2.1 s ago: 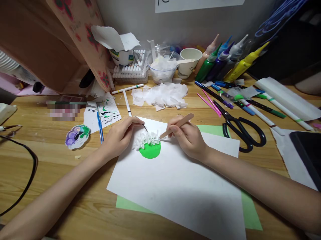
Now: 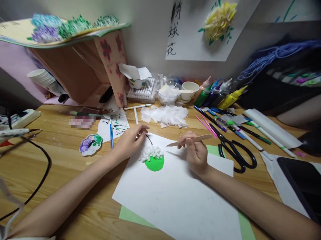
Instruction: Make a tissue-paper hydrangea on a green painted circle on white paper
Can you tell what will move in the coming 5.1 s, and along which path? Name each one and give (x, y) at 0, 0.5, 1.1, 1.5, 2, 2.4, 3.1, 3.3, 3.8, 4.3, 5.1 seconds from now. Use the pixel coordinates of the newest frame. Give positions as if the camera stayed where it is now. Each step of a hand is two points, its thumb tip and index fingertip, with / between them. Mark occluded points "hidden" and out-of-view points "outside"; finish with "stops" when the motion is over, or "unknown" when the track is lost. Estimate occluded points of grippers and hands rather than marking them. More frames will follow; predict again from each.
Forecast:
pointed wooden craft stick: (190, 141) (188, 138) (203, 158) (181, 157) (174, 150) (165, 146) (164, 149) (182, 140) (187, 132) (196, 131) (185, 155)
white tissue square: hidden (144, 114) (161, 156) (159, 154) (158, 153) (156, 152) (156, 153) (158, 152) (158, 152) hidden hidden
white tissue square: hidden hidden hidden hidden hidden hidden hidden hidden (146, 114) (155, 127) (164, 158)
left hand: (145, 132)/(150, 130) (144, 118)/(144, 115) (158, 150)/(158, 153) (157, 149)/(157, 151) (139, 141)/(142, 145) (139, 141)/(142, 145) (139, 141)/(142, 146) (139, 141)/(142, 146) (144, 117)/(144, 115) (156, 127)/(156, 130) (163, 153)/(164, 155)
right hand: (187, 140)/(179, 145) (188, 137)/(180, 141) (200, 158)/(188, 158) (176, 158)/(169, 159) (168, 151)/(164, 155) (160, 148)/(158, 153) (159, 150)/(157, 154) (178, 139)/(171, 144) (190, 126)/(184, 131) (198, 128)/(191, 132) (179, 156)/(174, 159)

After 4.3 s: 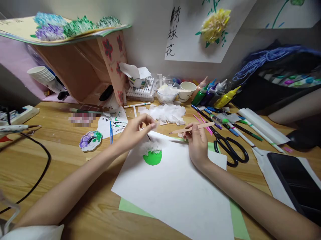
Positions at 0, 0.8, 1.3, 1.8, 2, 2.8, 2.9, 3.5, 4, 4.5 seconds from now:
pointed wooden craft stick: (193, 128) (182, 150) (178, 148) (175, 145) (177, 147) (174, 145) (174, 145) (188, 130) (189, 131) (179, 156)
white tissue square: (154, 125) (162, 154) (159, 151) (158, 150) (158, 150) (158, 150) (158, 150) (158, 149) hidden hidden
white tissue square: hidden hidden hidden hidden hidden hidden hidden (162, 120) (157, 131) (154, 153)
left hand: (155, 124)/(155, 126) (161, 149)/(162, 150) (138, 138)/(141, 139) (138, 137)/(141, 139) (138, 137)/(141, 139) (138, 137)/(141, 139) (138, 137)/(141, 140) (162, 125)/(161, 123) (154, 132)/(152, 134) (147, 155)/(148, 156)
right hand: (195, 125)/(188, 129) (177, 150)/(172, 153) (172, 149)/(167, 150) (171, 145)/(166, 149) (171, 147)/(167, 150) (168, 146)/(165, 150) (168, 146)/(165, 151) (188, 127)/(183, 131) (189, 128)/(183, 132) (174, 158)/(167, 158)

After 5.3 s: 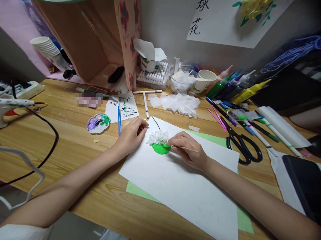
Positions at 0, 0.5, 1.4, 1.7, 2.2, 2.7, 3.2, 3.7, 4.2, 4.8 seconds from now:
pointed wooden craft stick: (183, 147) (164, 126) (189, 129) (192, 129) (191, 131) (193, 129) (198, 128) (194, 167) (184, 160) (176, 133)
white tissue square: hidden hidden hidden hidden (157, 100) (157, 100) (157, 102) (165, 145) (164, 142) (163, 140)
left hand: (145, 128)/(148, 128) (146, 129)/(148, 129) (146, 127)/(149, 127) (156, 104)/(155, 102) (158, 101)/(157, 102) (157, 101)/(158, 101) (156, 105)/(156, 106) (161, 144)/(162, 144) (156, 131)/(159, 130) (150, 130)/(154, 128)
right hand: (174, 147)/(168, 146) (160, 130)/(160, 134) (183, 128)/(178, 135) (196, 126)/(189, 130) (196, 125)/(188, 130) (196, 126)/(188, 130) (196, 127)/(188, 127) (184, 161)/(176, 163) (176, 151)/(170, 152) (171, 135)/(167, 138)

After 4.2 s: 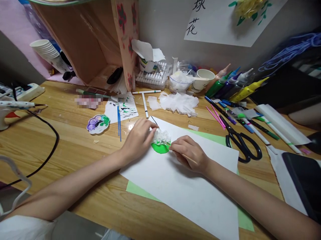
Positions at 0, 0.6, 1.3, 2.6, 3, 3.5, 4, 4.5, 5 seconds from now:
pointed wooden craft stick: (183, 159) (175, 132) (175, 137) (198, 126) (201, 126) (205, 139) (189, 150) (185, 148) (176, 134)
white tissue square: hidden hidden hidden (157, 103) (155, 103) (168, 146) (166, 143) stops
left hand: (155, 130)/(158, 130) (149, 130)/(153, 128) (149, 130)/(153, 129) (154, 106)/(154, 109) (154, 103)/(152, 106) (162, 143)/(161, 145) (159, 135)/(158, 137) (148, 125)/(149, 126) (148, 127)/(150, 126)
right hand: (175, 150)/(169, 151) (170, 134)/(165, 137) (171, 138)/(166, 142) (199, 123)/(192, 126) (201, 122)/(195, 126) (199, 137)/(193, 141) (183, 149)/(177, 150) (179, 147)/(174, 148) (170, 137)/(168, 141)

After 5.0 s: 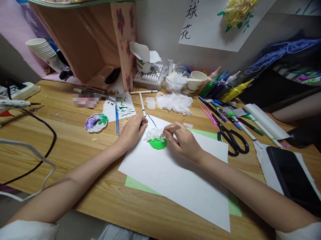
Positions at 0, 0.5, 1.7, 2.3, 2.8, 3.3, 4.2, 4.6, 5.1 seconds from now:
pointed wooden craft stick: (172, 130) (174, 130) (207, 125) (211, 128) (181, 145) (173, 139) (165, 121) (172, 142) (166, 137)
white tissue square: hidden hidden (179, 101) (166, 133) (158, 143) (155, 138) (154, 136) (154, 138) (152, 138)
left hand: (146, 125)/(147, 124) (146, 125)/(148, 124) (178, 107)/(180, 102) (167, 135)/(163, 136) (153, 141)/(150, 142) (147, 127)/(147, 128) (144, 125)/(146, 125) stops
right hand: (166, 133)/(165, 137) (170, 132)/(167, 137) (209, 120)/(203, 126) (212, 124)/(204, 129) (174, 145)/(169, 147) (167, 140)/(162, 141) (160, 122)/(159, 131) (165, 141)/(159, 145) (163, 137)/(157, 140)

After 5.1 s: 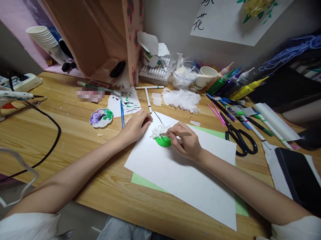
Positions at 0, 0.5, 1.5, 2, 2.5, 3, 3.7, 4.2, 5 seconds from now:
pointed wooden craft stick: (176, 134) (173, 131) (195, 123) (197, 113) (216, 115) (198, 127) (199, 127) (198, 128) (206, 126)
white tissue square: (157, 102) (157, 102) (158, 101) (159, 100) (187, 138) (179, 130) (174, 131) (174, 131) hidden
left hand: (149, 122)/(152, 122) (149, 122)/(152, 122) (160, 104)/(158, 105) (158, 99)/(155, 102) (182, 129)/(177, 132) (177, 128)/(174, 128) (153, 123)/(154, 122) (153, 123)/(154, 122) (181, 127)/(173, 131)
right hand: (172, 134)/(166, 137) (168, 131)/(164, 135) (195, 120)/(187, 125) (200, 108)/(193, 114) (218, 109)/(210, 116) (198, 125)/(191, 132) (197, 127)/(190, 135) (199, 125)/(192, 132) (205, 124)/(196, 130)

